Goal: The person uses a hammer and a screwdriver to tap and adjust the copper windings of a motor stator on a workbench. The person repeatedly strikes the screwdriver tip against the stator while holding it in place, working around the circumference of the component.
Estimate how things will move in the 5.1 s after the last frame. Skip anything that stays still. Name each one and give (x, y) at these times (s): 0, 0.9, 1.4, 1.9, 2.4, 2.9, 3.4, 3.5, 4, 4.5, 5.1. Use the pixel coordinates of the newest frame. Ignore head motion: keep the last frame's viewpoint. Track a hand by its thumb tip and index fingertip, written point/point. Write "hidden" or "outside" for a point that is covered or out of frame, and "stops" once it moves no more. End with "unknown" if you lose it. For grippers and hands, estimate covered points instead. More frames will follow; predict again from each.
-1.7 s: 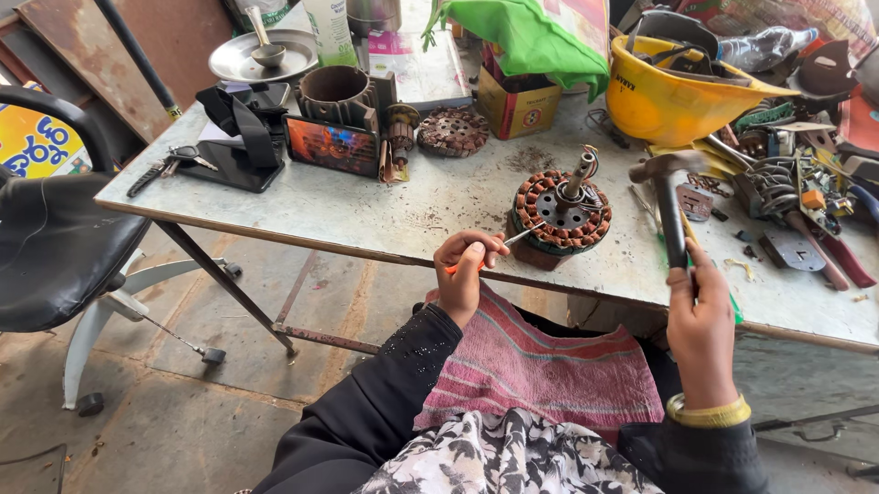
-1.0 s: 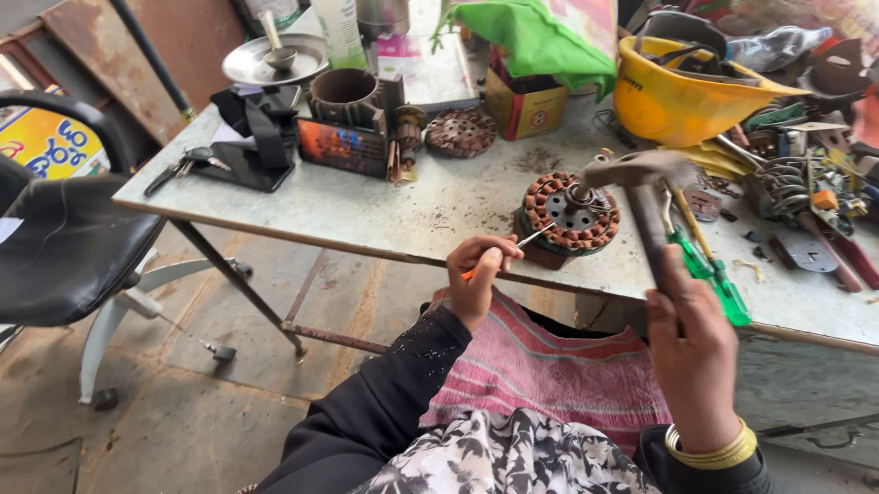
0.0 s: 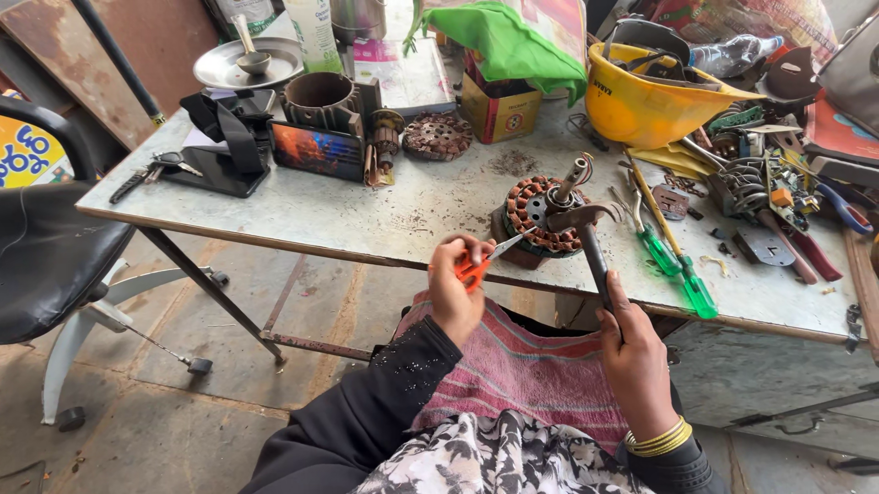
claw hammer with dark handle: (593, 252) (573, 275) (581, 274) (588, 273) (600, 271) (599, 273) (581, 280) (579, 279) (582, 275) (588, 273) (598, 268)
orange-handled scissors: (486, 261) (495, 306) (499, 310) (500, 311) (507, 328) (492, 313) (447, 300) (442, 295) (448, 280) (458, 273) (485, 255)
left hand: (459, 243)/(471, 247) (510, 329)/(519, 317) (497, 321)/(512, 310) (508, 330)/(522, 319) (505, 349)/(528, 338) (496, 324)/(493, 303) (441, 291)/(443, 293) (425, 277)/(434, 278) (427, 272)/(433, 262) (415, 258)/(431, 255) (461, 272)/(473, 251)
right hand: (606, 319)/(615, 270) (582, 338)/(595, 291) (583, 333)/(601, 287) (594, 335)/(609, 289) (618, 339)/(618, 291) (607, 338)/(620, 294) (592, 341)/(601, 295) (586, 339)/(599, 292) (589, 336)/(603, 290) (597, 335)/(607, 292) (607, 335)/(615, 293)

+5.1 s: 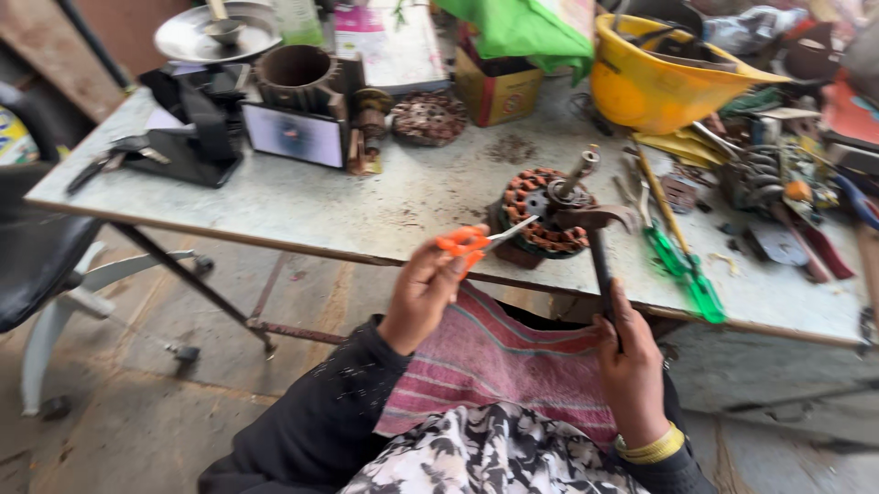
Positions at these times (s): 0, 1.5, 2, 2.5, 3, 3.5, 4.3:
claw hammer with dark handle: (600, 255) (563, 239) (555, 243) (554, 239) (555, 234) (554, 237) (548, 242)
orange-handled scissors: (483, 242) (475, 251) (476, 265) (491, 263) (487, 255) (477, 249) (474, 255)
left hand: (457, 260)/(470, 237) (466, 269)/(466, 253) (473, 293)/(471, 267) (495, 296)/(494, 273) (481, 292)/(481, 267) (474, 276)/(482, 259) (460, 280)/(474, 259)
right hand: (607, 325)/(618, 282) (583, 306)/(584, 256) (567, 309)/(572, 263) (566, 309)/(573, 261) (567, 305)/(574, 257) (564, 305)/(572, 258) (559, 311)/(567, 263)

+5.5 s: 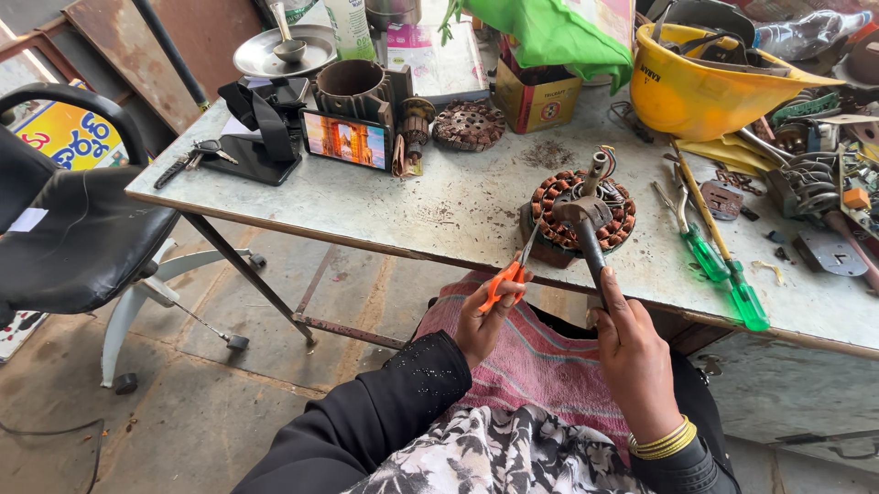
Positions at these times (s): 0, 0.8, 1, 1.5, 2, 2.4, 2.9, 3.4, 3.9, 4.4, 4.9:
claw hammer with dark handle: (591, 247) (586, 253) (580, 257) (569, 268) (559, 273) (556, 272) (554, 270) (558, 265) (569, 248) (584, 241) (578, 234)
orange-handled scissors: (519, 266) (498, 258) (490, 261) (484, 277) (473, 281) (480, 280) (478, 279) (486, 278) (500, 258) (509, 245) (496, 243)
left hand: (512, 296)/(523, 288) (475, 269)/(492, 266) (465, 270)/(475, 261) (466, 298)/(474, 291) (466, 303)/(471, 297) (458, 305)/(466, 294) (457, 302)/(465, 293) (457, 297)/(473, 284) (490, 285)/(497, 285) (491, 259)/(498, 260) (493, 257)/(487, 253)
right hand: (598, 315)/(607, 267) (596, 325)/(607, 273) (590, 331)/(601, 277) (578, 345)/(588, 290) (575, 355)/(580, 295) (571, 353)/(579, 294) (568, 350)/(578, 293) (573, 340)/(580, 284) (581, 318)/(589, 266) (592, 312)/(603, 260) (591, 306)/(599, 254)

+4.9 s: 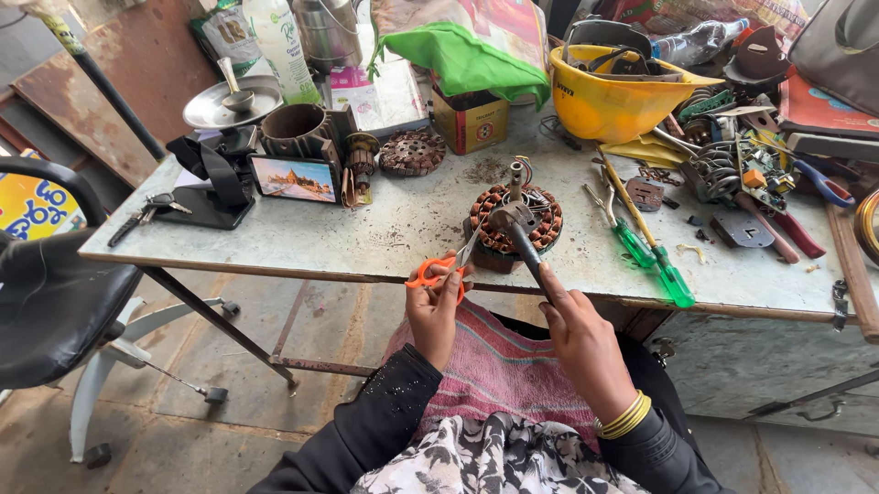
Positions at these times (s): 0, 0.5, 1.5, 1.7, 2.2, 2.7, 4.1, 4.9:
claw hammer with dark handle: (525, 247) (507, 248) (532, 247) (528, 250) (529, 256) (537, 257) (545, 231) (544, 234)
orange-handled scissors: (455, 263) (454, 265) (463, 264) (459, 265) (446, 271) (460, 277) (485, 255) (487, 254)
left hand: (453, 277)/(448, 274) (455, 282)/(454, 281) (446, 273)/(472, 263) (440, 274)/(468, 264) (421, 262)/(446, 271) (438, 269)/(467, 277) (462, 254)/(491, 239) (469, 251)/(498, 247)
right hand: (546, 312)/(546, 263) (539, 309)/(526, 259) (555, 312)/(552, 259) (548, 313)/(546, 262) (549, 327)/(549, 272) (559, 324)/(558, 271) (568, 294)/(563, 242) (570, 298)/(563, 243)

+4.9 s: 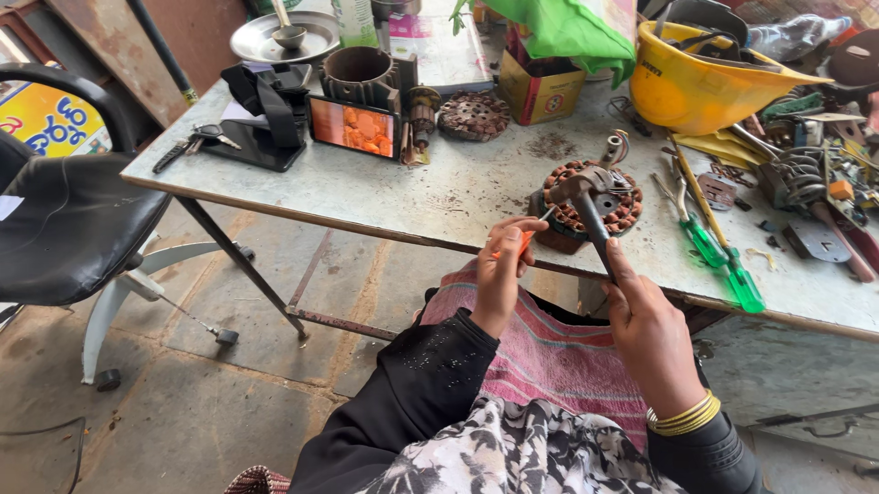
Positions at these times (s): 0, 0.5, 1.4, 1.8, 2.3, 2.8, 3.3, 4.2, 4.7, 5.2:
claw hammer with dark handle: (593, 222) (593, 225) (595, 230) (683, 217) (645, 207) (630, 222) (618, 225) (609, 223) (615, 231) (622, 237)
orange-handled scissors: (529, 235) (522, 243) (525, 242) (532, 242) (535, 242) (537, 242) (563, 263) (547, 260) (570, 269) (537, 265)
left hand: (511, 230)/(540, 229) (501, 236)/(523, 223) (506, 244)/(526, 226) (515, 246)/(538, 228) (519, 248)/(540, 230) (526, 254)/(544, 237) (590, 279)/(584, 250) (563, 266)/(569, 252) (595, 289)/(589, 263) (531, 272)/(539, 263)
right hand: (610, 290)/(613, 235) (612, 298)/(614, 242) (609, 298)/(601, 274) (666, 289)/(698, 232) (637, 284)/(635, 261) (643, 299)/(634, 249) (637, 288)/(639, 242) (630, 290)/(631, 244) (643, 293)/(640, 244) (636, 301)/(645, 253)

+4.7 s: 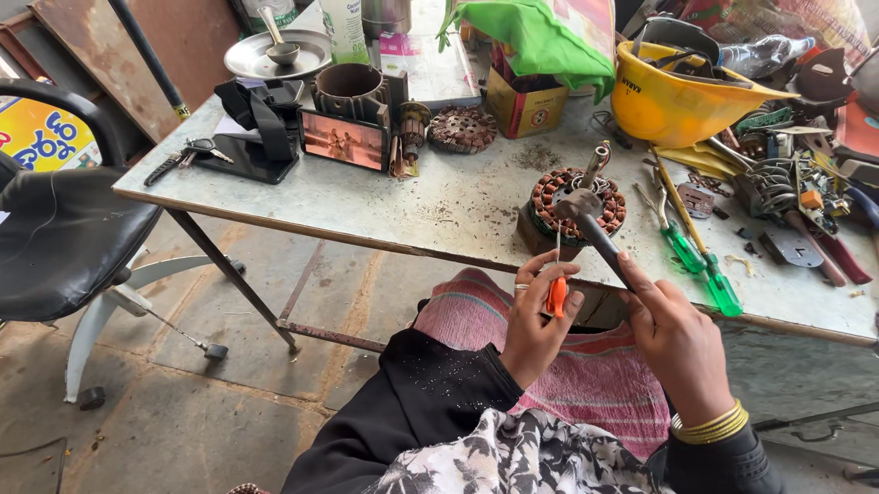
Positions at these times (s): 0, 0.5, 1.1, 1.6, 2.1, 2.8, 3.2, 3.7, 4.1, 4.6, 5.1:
claw hammer with dark handle: (599, 240) (606, 246) (593, 246) (593, 239) (597, 237) (609, 252) (609, 257) (606, 255) (586, 230) (572, 231) (563, 230)
orange-handled scissors: (558, 277) (526, 274) (523, 282) (486, 232) (453, 213) (493, 223) (513, 254) (506, 263) (508, 259) (504, 262) (508, 268)
left hand: (582, 296)/(576, 272) (520, 281)/(528, 272) (522, 303)/(527, 281) (483, 244)/(473, 231) (451, 204)/(448, 199) (480, 234)/(484, 209) (506, 274)/(512, 260) (498, 283)/(500, 276) (503, 279)/(506, 270) (495, 282)/(504, 270) (500, 290)/(506, 277)
right hand: (628, 300)/(623, 252) (621, 307)/(629, 261) (605, 308)/(615, 261) (610, 304)/(617, 257) (609, 299)/(617, 255) (620, 315)/(631, 272) (618, 321)/(630, 276) (619, 319)/(629, 276) (610, 294)/(611, 249) (590, 298)/(590, 249) (581, 298)/(584, 247)

